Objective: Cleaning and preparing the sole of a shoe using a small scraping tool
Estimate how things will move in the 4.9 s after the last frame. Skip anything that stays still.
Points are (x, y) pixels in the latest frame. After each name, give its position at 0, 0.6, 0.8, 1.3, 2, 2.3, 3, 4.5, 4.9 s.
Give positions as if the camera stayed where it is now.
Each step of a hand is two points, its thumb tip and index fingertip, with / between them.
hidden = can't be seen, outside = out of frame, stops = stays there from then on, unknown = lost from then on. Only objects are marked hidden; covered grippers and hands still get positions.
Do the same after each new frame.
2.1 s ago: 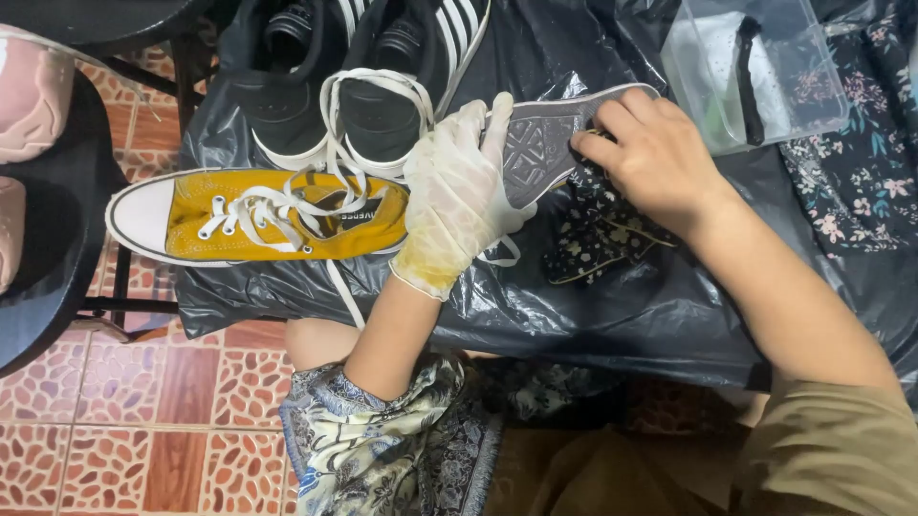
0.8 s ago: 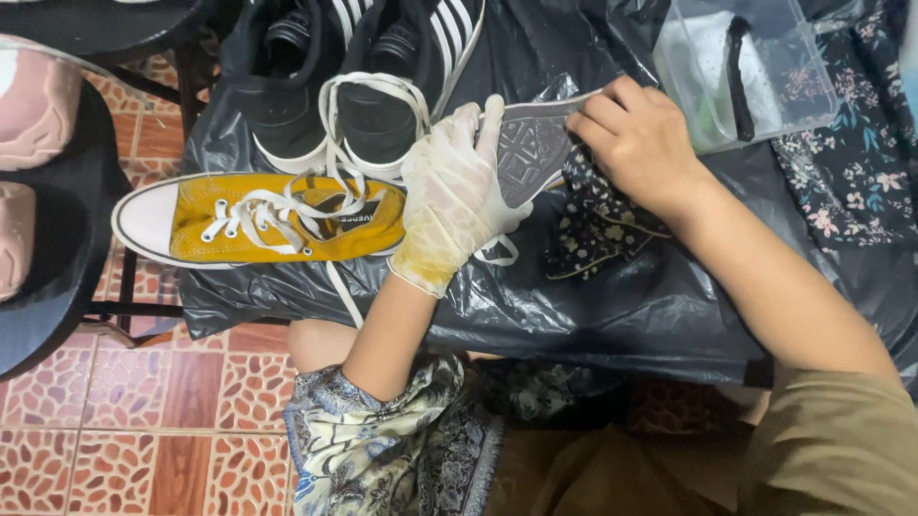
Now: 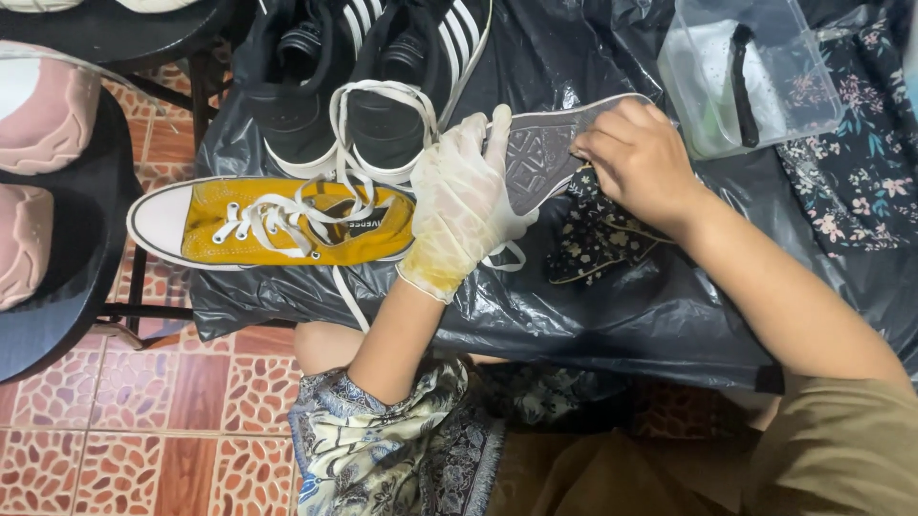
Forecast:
sneaker with gray patterned sole: (545, 153) (546, 155) (547, 152) (547, 152) (562, 166) (570, 153) (562, 176) (560, 166) (559, 165)
black floral cloth with yellow trim: (602, 229) (609, 218) (612, 212) (599, 234) (603, 228) (632, 193) (631, 209) (641, 198) (635, 212)
left hand: (526, 205)/(497, 105) (526, 205)/(498, 105) (527, 200)/(498, 104) (525, 218)/(500, 102) (553, 235)/(471, 147) (554, 250)/(439, 135) (551, 297)/(495, 165) (513, 274)/(480, 172) (515, 284)/(476, 173)
right hand: (589, 152)/(579, 143) (586, 124)/(577, 107) (598, 95)/(597, 93) (581, 158)/(582, 164) (555, 130)/(552, 131) (619, 78)/(623, 80) (634, 95)/(632, 95) (512, 241)/(531, 248) (500, 241)/(518, 254)

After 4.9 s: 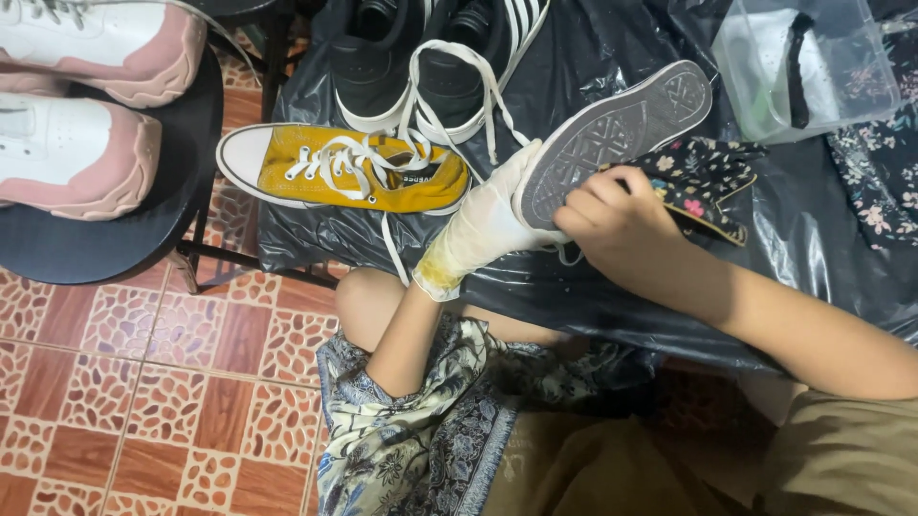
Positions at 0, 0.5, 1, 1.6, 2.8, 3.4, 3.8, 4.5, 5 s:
black floral cloth with yellow trim: (691, 183) (693, 187) (682, 184) (685, 193) (675, 157) (670, 183) (671, 180) (677, 201) (690, 177)
left hand: (558, 255)/(532, 145) (553, 216)/(540, 139) (561, 231)/(526, 140) (566, 236)/(532, 146) (564, 239)/(546, 150) (573, 265)/(535, 145) (563, 263)/(531, 157) (566, 254)/(533, 150) (563, 250)/(538, 157)
right hand: (554, 204)/(569, 219) (544, 205)/(554, 224) (536, 175)/(545, 186) (537, 209)/(550, 217) (560, 180)/(561, 173) (563, 161)/(562, 160) (565, 160)/(563, 160) (586, 142)/(576, 139) (539, 196)/(536, 199)

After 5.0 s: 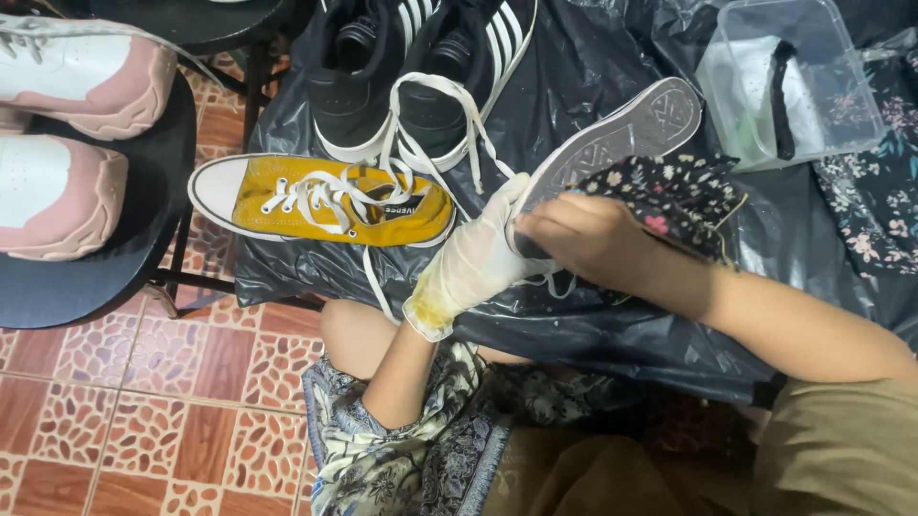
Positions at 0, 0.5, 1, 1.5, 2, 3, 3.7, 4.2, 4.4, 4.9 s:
sneaker with gray patterned sole: (604, 155) (602, 159) (599, 174) (598, 164) (593, 164) (605, 169) (600, 175) (616, 159) stops
black floral cloth with yellow trim: (668, 201) (670, 191) (656, 242) (657, 227) (653, 194) (661, 245) stops
left hand: (547, 272)/(518, 180) (536, 259)/(525, 186) (556, 280)/(520, 184) (555, 276)/(519, 182) (548, 272)/(519, 180) (558, 271)/(515, 179) (595, 273)/(526, 170) (580, 275)/(534, 164) (575, 279)/(536, 165) (575, 262)/(538, 164)
right hand: (519, 221)/(517, 224) (502, 219)/(533, 229) (548, 178)/(561, 181) (560, 162)/(562, 164) (528, 212)/(523, 215) (583, 144)/(579, 142) (583, 157)/(578, 125) (576, 157)/(583, 157) (575, 163)/(578, 166) (583, 151)/(573, 167)

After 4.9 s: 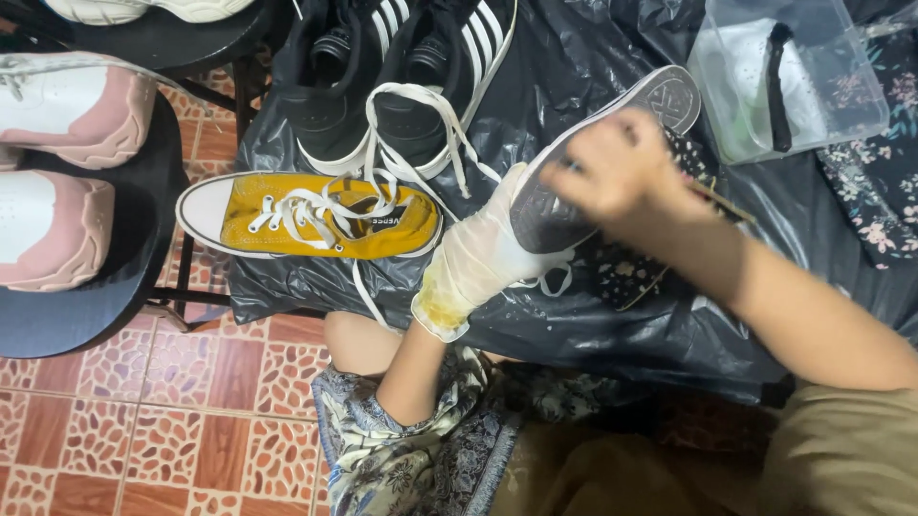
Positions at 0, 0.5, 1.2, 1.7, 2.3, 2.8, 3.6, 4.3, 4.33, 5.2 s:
black floral cloth with yellow trim: (640, 247) (642, 243) (642, 247) (661, 214) (669, 209) (644, 237) (647, 241) (637, 233) (644, 227) (643, 223)
right hand: (561, 151)/(552, 167) (575, 149)/(553, 158) (557, 168)/(547, 185) (565, 170)/(527, 176) (566, 181)/(544, 172) (588, 124)/(585, 123) (568, 147)/(573, 154) (609, 133)/(603, 117) (610, 130)/(605, 116) (620, 92)/(623, 96)

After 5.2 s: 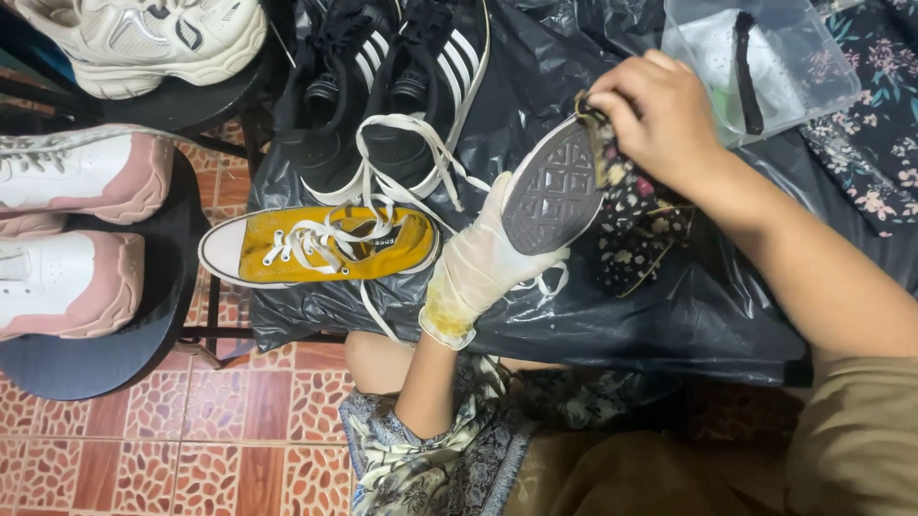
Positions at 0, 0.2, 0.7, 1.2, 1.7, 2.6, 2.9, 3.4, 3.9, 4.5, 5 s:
left hand: (560, 259)/(500, 173) (561, 258)/(500, 173) (561, 257)/(503, 172) (562, 253)/(506, 172) (561, 255)/(505, 171) (562, 252)/(511, 172) (566, 252)/(523, 174) (562, 252)/(509, 172) stops
right hand: (598, 96)/(601, 99) (609, 98)/(610, 99) (581, 135)/(579, 133) (588, 152)/(569, 124) (611, 131)/(590, 123) (606, 143)/(598, 136) (609, 156)/(626, 113) (600, 131)/(615, 121) (594, 150)/(585, 130) (577, 145)/(569, 140) (594, 144)/(568, 137)

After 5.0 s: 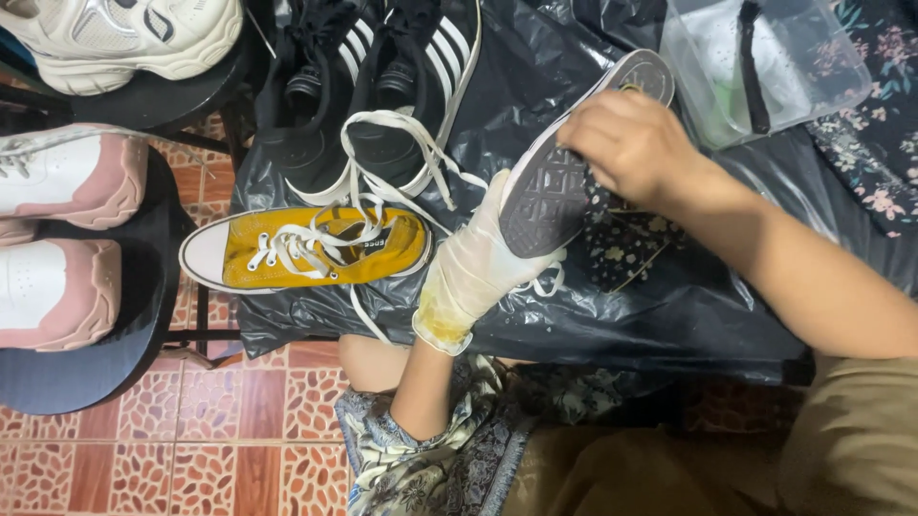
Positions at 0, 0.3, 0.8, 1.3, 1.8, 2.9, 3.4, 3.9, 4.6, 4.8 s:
left hand: (556, 253)/(504, 173) (556, 254)/(494, 168) (556, 254)/(497, 168) (558, 256)/(499, 170) (560, 253)/(503, 164) (560, 263)/(510, 172) (569, 259)/(507, 167) (574, 264)/(515, 165) (573, 261)/(514, 168) (581, 262)/(517, 163)
right hand: (591, 138)/(564, 131) (598, 126)/(578, 110) (570, 141)/(564, 134) (576, 123)/(572, 124) (570, 126)/(578, 125) (556, 159)/(553, 161) (604, 158)/(602, 165) (578, 167)/(578, 164) (592, 146)/(586, 147) (560, 165)/(555, 162)

